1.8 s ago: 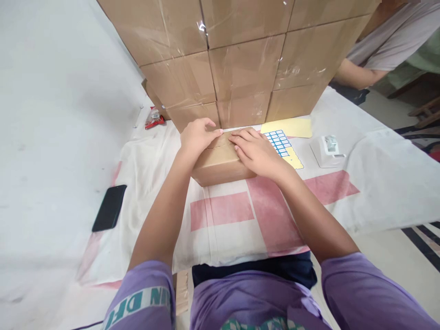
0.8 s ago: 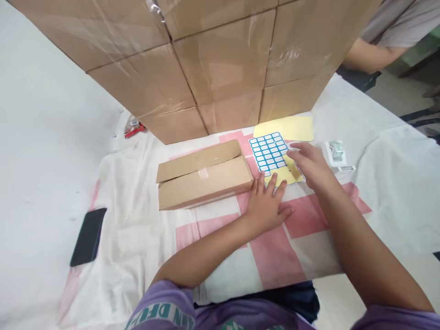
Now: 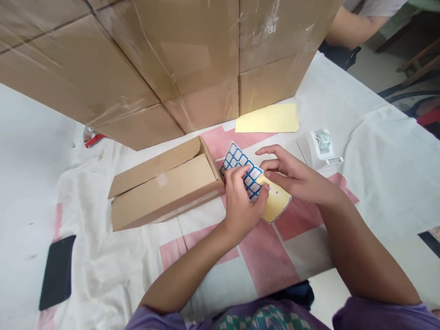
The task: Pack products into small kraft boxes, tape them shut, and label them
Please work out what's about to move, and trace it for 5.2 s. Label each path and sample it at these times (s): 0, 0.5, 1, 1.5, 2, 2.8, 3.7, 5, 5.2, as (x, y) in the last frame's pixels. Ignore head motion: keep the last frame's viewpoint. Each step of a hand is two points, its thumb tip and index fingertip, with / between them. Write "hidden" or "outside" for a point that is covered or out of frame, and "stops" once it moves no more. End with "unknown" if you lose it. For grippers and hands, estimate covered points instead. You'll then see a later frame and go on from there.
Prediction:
small kraft box with silvery packet: (165, 185) (165, 185) (165, 185) (149, 194) (151, 191) (155, 192) (150, 203) (168, 180) (168, 180)
sheet of blue-bordered labels: (254, 182) (256, 186) (262, 152) (263, 149) stops
small blue-bordered label sticker: hidden (258, 183) (248, 246) (153, 230) (160, 228) (166, 224) hidden (215, 167) (213, 167)
left hand: (267, 185)/(252, 167) (257, 183)/(262, 181) (245, 251)/(250, 225) (160, 231)/(145, 192) (163, 230)/(150, 189) (163, 224)/(158, 192) (144, 229)/(146, 199) (177, 198)/(153, 166) (178, 197)/(155, 167)
right hand: (263, 176)/(255, 159) (264, 184)/(250, 165) (274, 151)/(275, 140) (150, 168)/(145, 169) (177, 193)/(161, 189) (171, 212)/(164, 202) (177, 206)/(165, 206) (212, 171)/(226, 166) (209, 169)/(222, 167)

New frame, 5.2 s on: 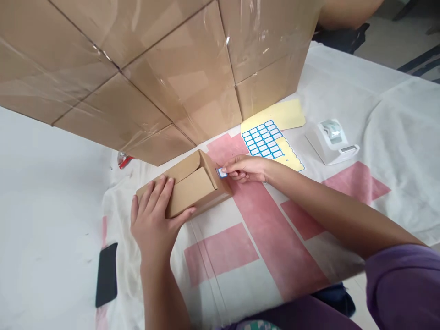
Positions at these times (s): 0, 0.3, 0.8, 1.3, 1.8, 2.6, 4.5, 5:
small kraft box with silvery packet: (184, 188) (183, 190) (181, 189) (181, 189) (183, 188) (189, 184) (330, 46) (330, 46)
small blue-bordered label sticker: (222, 172) (221, 172) (220, 173) (220, 172) (219, 173) (222, 175) (344, 46) (344, 46)
small kraft box for red packet: hidden hidden hidden hidden hidden hidden (78, 141) (99, 120)
left hand: (194, 202)/(172, 177) (193, 203)/(172, 177) (191, 203)/(173, 177) (190, 203)/(172, 178) (192, 201)/(173, 177) (193, 206)/(175, 181) (153, 206)/(157, 212) (113, 155)/(122, 151)
right hand: (219, 174)/(231, 171) (217, 173)/(229, 171) (212, 174)/(227, 173) (214, 172)/(226, 173) (218, 182)/(231, 176) (220, 181)/(217, 169) (202, 151)/(199, 147) (90, 146)/(88, 125)

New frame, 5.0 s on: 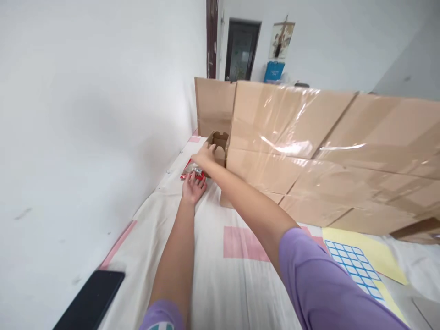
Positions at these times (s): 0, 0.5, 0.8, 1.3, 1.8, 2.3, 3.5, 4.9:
red snack packet: (192, 171) (171, 174) outside hidden hidden outside outside outside
small kraft box for red packet: (217, 149) (204, 159) outside hidden hidden outside outside outside
left hand: (192, 171)/(198, 171) (181, 167)/(177, 166) (88, 279)/(50, 274) unknown
right hand: (194, 158)/(203, 145) (193, 167)/(191, 167) (256, 249)/(268, 261) outside outside outside outside/(413, 327) outside

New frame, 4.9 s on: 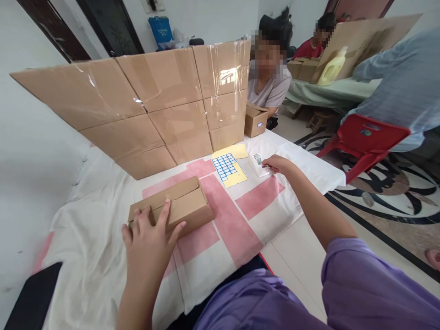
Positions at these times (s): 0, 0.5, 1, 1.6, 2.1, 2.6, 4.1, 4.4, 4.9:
small kraft box for red packet: (172, 211) (163, 213) (163, 213) (163, 213) (163, 213) (163, 213) (166, 211) stops
piece of clear tape: hidden hidden (267, 171) (266, 176) (268, 181) (201, 232) (142, 231) (154, 203) (166, 204)
left hand: (177, 219)/(166, 201) (266, 178)/(251, 153) (266, 172)/(255, 150) (264, 172)/(255, 150) (265, 176)/(263, 169) (199, 231)/(204, 231) (132, 226)/(141, 225) (148, 202)/(154, 203) (164, 201)/(165, 198)
right hand: (262, 166)/(266, 165) (258, 162)/(259, 165) (266, 170)/(267, 171) (267, 178)/(268, 179) (269, 181)/(272, 188) (202, 232)/(208, 238) (184, 191)/(176, 186) stops

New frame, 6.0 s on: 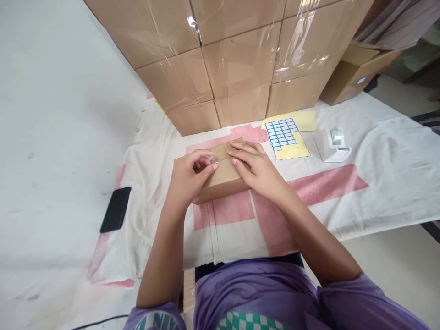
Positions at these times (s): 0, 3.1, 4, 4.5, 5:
small kraft box for red packet: (217, 171) (384, 103) stops
yellow snack carton: hidden (146, 90) (121, 115) hidden (177, 179)
small kraft box for yellow carton: hidden (157, 81) (167, 176) (226, 191) (209, 204)
left hand: (216, 165)/(216, 158) (155, 103)/(161, 106) unknown
right hand: (234, 161)/(224, 153) (143, 97)/(149, 79) (194, 211)/(203, 214) (269, 203)/(268, 206) (256, 210)/(256, 209)

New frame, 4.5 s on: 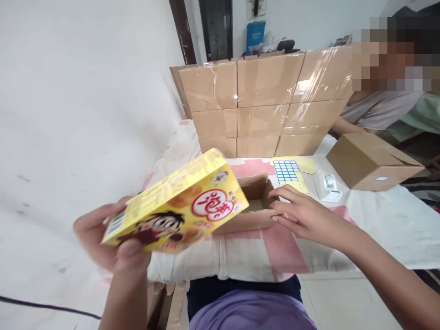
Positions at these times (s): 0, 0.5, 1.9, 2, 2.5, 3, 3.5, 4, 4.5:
yellow snack carton: (179, 207) (227, 184) (234, 205) (234, 205) (232, 202) stops
small kraft box for yellow carton: (244, 204) (232, 210) (231, 207) stops
left hand: (136, 231)/(119, 199) (201, 200)/(208, 181) (211, 209)/(217, 203) (212, 209)/(217, 203) (211, 209)/(212, 205) (189, 199)/(193, 194) (206, 218)/(201, 202) (200, 212)/(208, 205) (200, 210)/(190, 189)
right hand: (276, 216)/(275, 219) (266, 219)/(266, 220) (262, 221)/(257, 216) (262, 221)/(257, 216) (260, 218)/(254, 212) (257, 218)/(261, 190) (254, 214)/(251, 193) (252, 209)/(249, 193) (255, 204)/(259, 178)

